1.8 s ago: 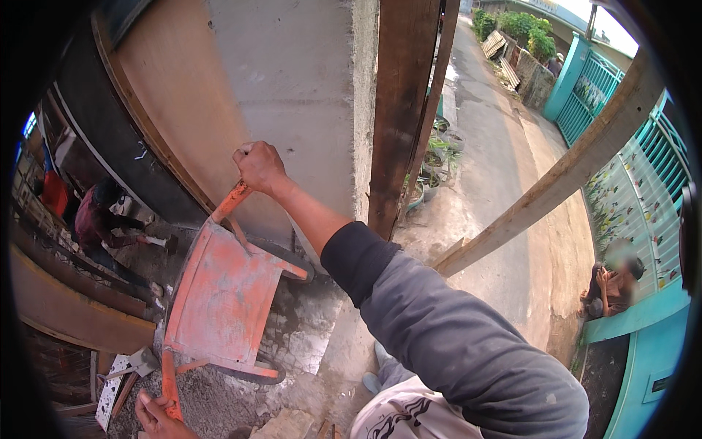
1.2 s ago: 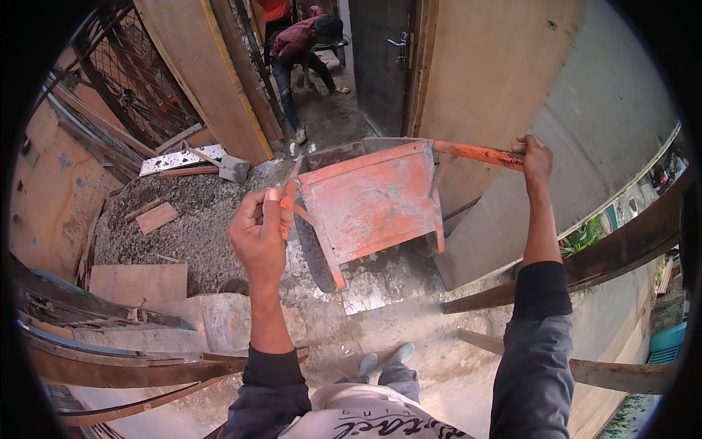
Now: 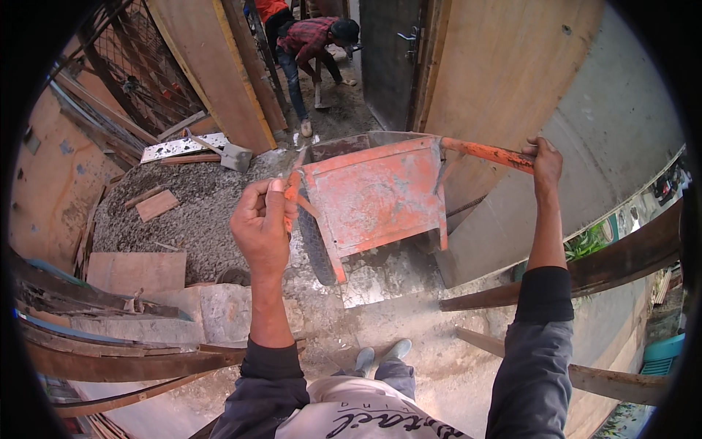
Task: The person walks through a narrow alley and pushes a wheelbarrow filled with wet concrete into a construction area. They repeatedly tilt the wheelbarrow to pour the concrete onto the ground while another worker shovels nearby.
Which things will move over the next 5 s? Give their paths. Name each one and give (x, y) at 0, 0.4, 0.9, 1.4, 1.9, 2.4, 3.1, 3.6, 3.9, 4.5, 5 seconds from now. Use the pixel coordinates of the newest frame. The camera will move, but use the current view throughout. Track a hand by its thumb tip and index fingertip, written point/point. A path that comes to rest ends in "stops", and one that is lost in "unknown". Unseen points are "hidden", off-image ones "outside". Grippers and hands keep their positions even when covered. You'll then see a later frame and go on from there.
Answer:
orange wheelbarrow: (375, 198) (375, 197) (376, 198) (375, 197) (377, 196) (376, 196) (376, 195) (381, 196) (400, 190) (407, 193) (407, 193)
right hand: (538, 139)/(529, 140) (540, 140)/(530, 141) (540, 141)/(530, 142) (540, 138)/(530, 140) (542, 140)/(532, 140) (541, 139)/(531, 140) (541, 139)/(531, 139) (547, 146)/(538, 146) (550, 133)/(549, 138) (431, 383)/(433, 383) outside

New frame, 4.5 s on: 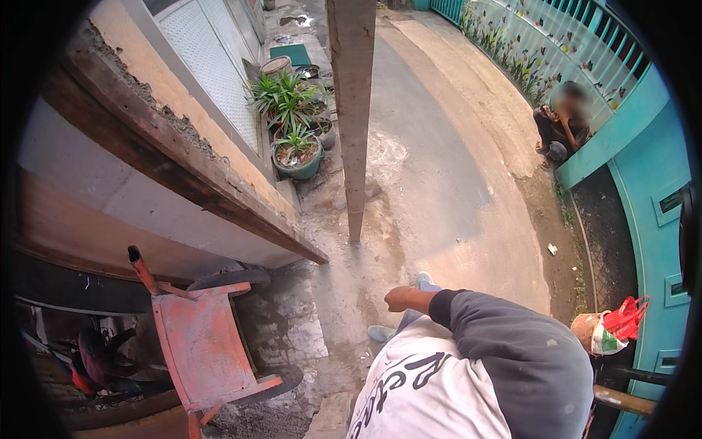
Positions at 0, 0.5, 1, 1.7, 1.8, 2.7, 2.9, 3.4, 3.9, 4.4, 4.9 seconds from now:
small nail: hidden hidden hidden hidden hidden hidden (442, 140) (444, 143) (427, 137) hidden hidden
left hand: outside (364, 313)/(361, 315) (377, 255)/(375, 260) (370, 106)/(366, 113) (372, 107)/(369, 114) (397, 117)/(391, 117) (396, 113)/(389, 113) (398, 107)/(388, 108) (401, 117)/(393, 118) (401, 111)/(396, 116) (395, 92)/(392, 96)
right hand: (388, 311)/(390, 306) (477, 262)/(478, 266) (478, 216)/(478, 221) (462, 156)/(462, 160) (461, 153)/(461, 157) (445, 139)/(446, 141) (445, 143)/(446, 145) (445, 144)/(446, 148) (423, 138)/(425, 141) (607, 179)/(606, 181) (407, 66)/(406, 67)

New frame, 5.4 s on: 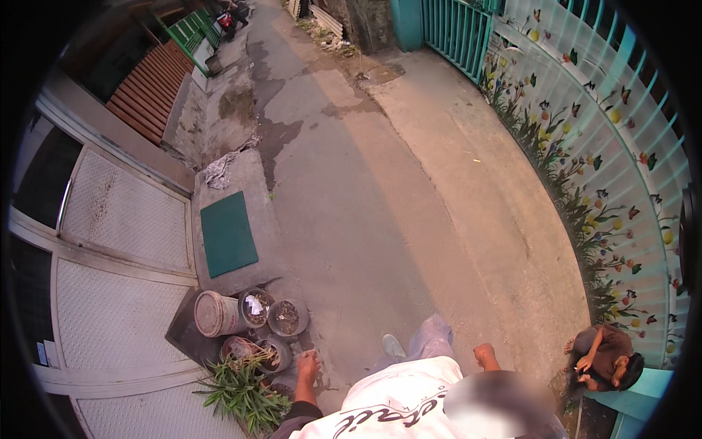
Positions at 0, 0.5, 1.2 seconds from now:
left hand: (317, 342)/(318, 342) (328, 282)/(328, 285) (282, 176)/(282, 179)
right hand: (477, 340)/(477, 344) (441, 236)/(444, 237) (400, 161)/(403, 162)

